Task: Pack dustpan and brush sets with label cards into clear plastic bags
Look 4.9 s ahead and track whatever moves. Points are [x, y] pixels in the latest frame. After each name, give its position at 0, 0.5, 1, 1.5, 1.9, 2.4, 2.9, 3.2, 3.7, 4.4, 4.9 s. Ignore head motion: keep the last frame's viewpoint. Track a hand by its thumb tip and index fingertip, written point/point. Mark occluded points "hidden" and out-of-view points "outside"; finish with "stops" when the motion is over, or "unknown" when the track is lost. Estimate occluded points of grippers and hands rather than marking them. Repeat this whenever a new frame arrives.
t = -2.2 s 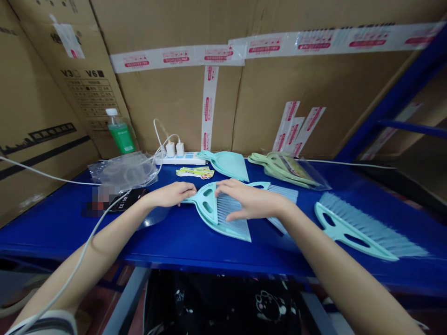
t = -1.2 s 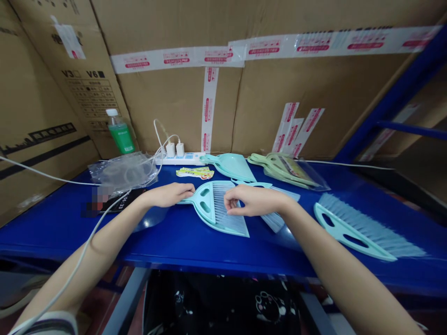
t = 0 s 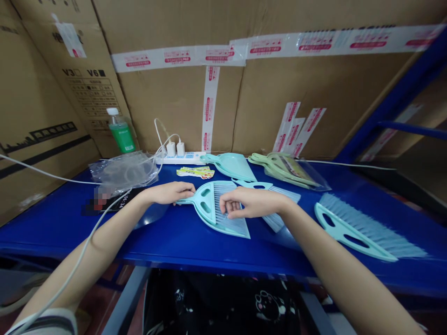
light blue hand brush: [276, 195] [276, 195] [276, 195] [276, 195] [276, 195] [275, 205] [282, 203] [285, 203] [291, 197] stops
left hand: [196, 196]/[192, 201] [200, 199]/[194, 203] [200, 200]/[193, 202] [199, 199]/[193, 202] [198, 200]/[192, 203] [199, 200]/[192, 203] [199, 201]/[193, 203] [199, 201]/[194, 204] [201, 202]/[196, 205] [201, 206]/[190, 210] [199, 207]/[186, 210]
right hand: [229, 218]/[224, 218] [225, 222]/[226, 221] [228, 224]/[228, 224] [228, 224]/[231, 224] [238, 193]/[234, 195] [252, 194]/[243, 189] [265, 200]/[246, 186] [268, 198]/[252, 189] [240, 190]/[235, 189] [238, 183]/[230, 187] [229, 181]/[216, 183]

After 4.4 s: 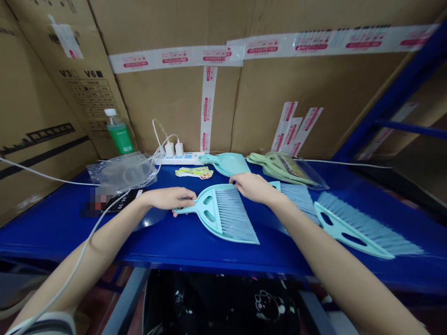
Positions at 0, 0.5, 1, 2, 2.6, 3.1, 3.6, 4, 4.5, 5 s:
colorful label card: hidden [194, 172] [194, 172] [224, 190] [229, 205] [229, 202] [235, 213] [234, 216] stops
right hand: [237, 183]/[229, 187] [227, 181]/[215, 184] [222, 181]/[211, 183] [233, 200]/[222, 202] [228, 213]/[220, 215] [238, 231]/[220, 229] [228, 235]/[217, 226] [231, 236]/[223, 205] [229, 241]/[216, 205] [230, 238]/[215, 205]

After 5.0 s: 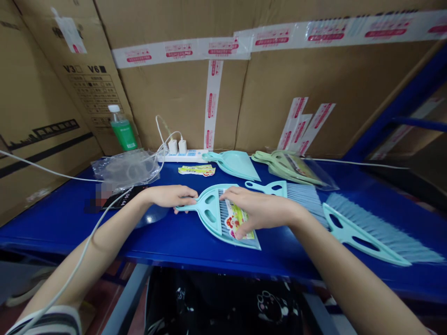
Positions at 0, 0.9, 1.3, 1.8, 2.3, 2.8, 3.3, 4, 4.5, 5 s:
light blue dustpan and brush set: [222, 215] [222, 214] [222, 215] [222, 216] [227, 216] [231, 221] [233, 216] [233, 216] [237, 210] [240, 204]
colorful label card: [238, 219] [237, 217] [238, 216] [239, 219] [243, 220] [247, 222] [249, 218] [249, 218] [253, 213] [256, 207]
clear plastic bag: [126, 170] [126, 170] [126, 170] [126, 170] [126, 170] [126, 170] [126, 170] [125, 171] [140, 176] [171, 193]
left hand: [202, 205]/[188, 209] [202, 205]/[188, 209] [201, 205]/[189, 209] [201, 204]/[191, 209] [204, 205]/[194, 211] [206, 206]/[196, 212] [185, 186]/[183, 190] [160, 179]/[161, 181] [183, 191]/[180, 196] [200, 219]/[199, 228]
right hand: [233, 238]/[218, 204] [233, 227]/[223, 203] [225, 224]/[216, 195] [222, 229]/[212, 188] [221, 186]/[212, 188] [225, 186]/[220, 196] [230, 184]/[224, 193] [229, 184]/[225, 193] [236, 178]/[231, 187] [242, 173]/[237, 182]

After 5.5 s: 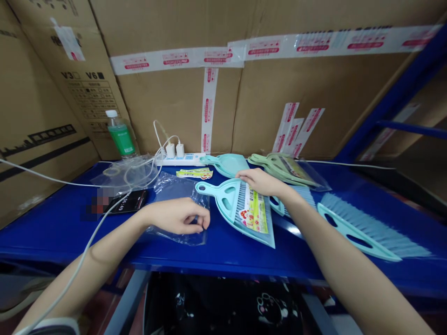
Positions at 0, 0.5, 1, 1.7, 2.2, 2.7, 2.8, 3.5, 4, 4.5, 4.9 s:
light blue dustpan and brush set: [239, 207] [242, 212] [245, 217] [236, 219] [230, 222] [231, 218] [231, 218] [231, 216] [224, 217] stops
colorful label card: [255, 210] [258, 214] [260, 218] [251, 221] [243, 223] [246, 220] [247, 220] [246, 219] [237, 220] stops
clear plastic bag: [178, 207] [174, 207] [178, 206] [185, 207] [188, 207] [181, 209] [182, 209] [192, 211] [201, 214] stops
left hand: [199, 231]/[204, 235] [189, 206]/[187, 208] [192, 201]/[194, 202] [197, 201]/[202, 201] [207, 200]/[206, 201] [166, 187]/[166, 190] [165, 193]/[165, 195] [180, 188]/[181, 187] [181, 191]/[187, 190] [179, 191]/[187, 189] [185, 192]/[188, 189]
right hand: [240, 177]/[235, 186] [240, 182]/[237, 192] [239, 186]/[239, 197] [234, 185]/[232, 195] [230, 187]/[227, 196] [232, 185]/[230, 194] [233, 185]/[230, 194] [233, 184]/[232, 188] [233, 185]/[230, 190] [228, 187]/[228, 191] [227, 187]/[226, 193]

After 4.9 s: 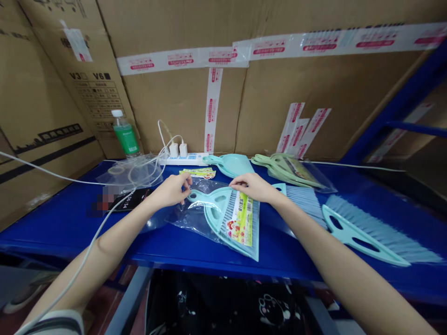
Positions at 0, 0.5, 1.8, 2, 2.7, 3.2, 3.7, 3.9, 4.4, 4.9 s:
light blue dustpan and brush set: [228, 218] [225, 216] [217, 212] [218, 209] [211, 202] [213, 200] [213, 200] [214, 198] [213, 196] [210, 197]
colorful label card: [241, 221] [242, 220] [234, 217] [235, 213] [227, 204] [227, 201] [225, 199] [225, 197] [224, 195] [221, 197]
clear plastic bag: [205, 213] [207, 213] [205, 209] [205, 208] [203, 202] [204, 201] [204, 201] [204, 199] [207, 198] [210, 201]
left hand: [188, 191]/[191, 188] [187, 190]/[192, 189] [181, 190]/[190, 186] [179, 191]/[189, 187] [176, 188]/[178, 192] [173, 190]/[175, 195] stops
right hand: [231, 187]/[229, 192] [229, 186]/[245, 191] [227, 181]/[233, 193] [231, 180]/[231, 190] [228, 183]/[230, 189] [227, 199]/[228, 183] [223, 194]/[231, 185] [228, 185]/[234, 181] [230, 187]/[235, 177] [232, 190]/[235, 178]

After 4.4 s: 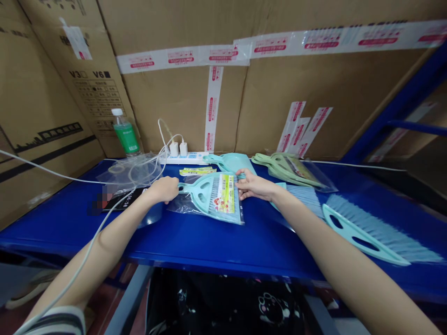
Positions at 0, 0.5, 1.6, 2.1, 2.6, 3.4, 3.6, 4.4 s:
light blue dustpan and brush set: [213, 195] [210, 196] [208, 202] [209, 203] [210, 203] [212, 203] [212, 203] [216, 207]
colorful label card: [224, 194] [221, 196] [218, 202] [219, 203] [220, 204] [222, 208] [221, 208] [223, 213]
clear plastic bag: [207, 197] [210, 200] [216, 210] [217, 211] [220, 212] [223, 215] [223, 215] [224, 220]
left hand: [172, 190]/[174, 195] [173, 189]/[173, 193] [171, 182]/[174, 184] [181, 179]/[182, 177] [208, 205]/[203, 208] [205, 238]/[195, 224] [204, 238]/[195, 223] [200, 239]/[191, 224]
right hand: [230, 186]/[236, 176] [232, 189]/[235, 177] [243, 202]/[237, 188] [239, 191]/[237, 188] [245, 189]/[236, 189] [252, 198]/[245, 197] [244, 193]/[243, 195] [238, 195]/[240, 194]

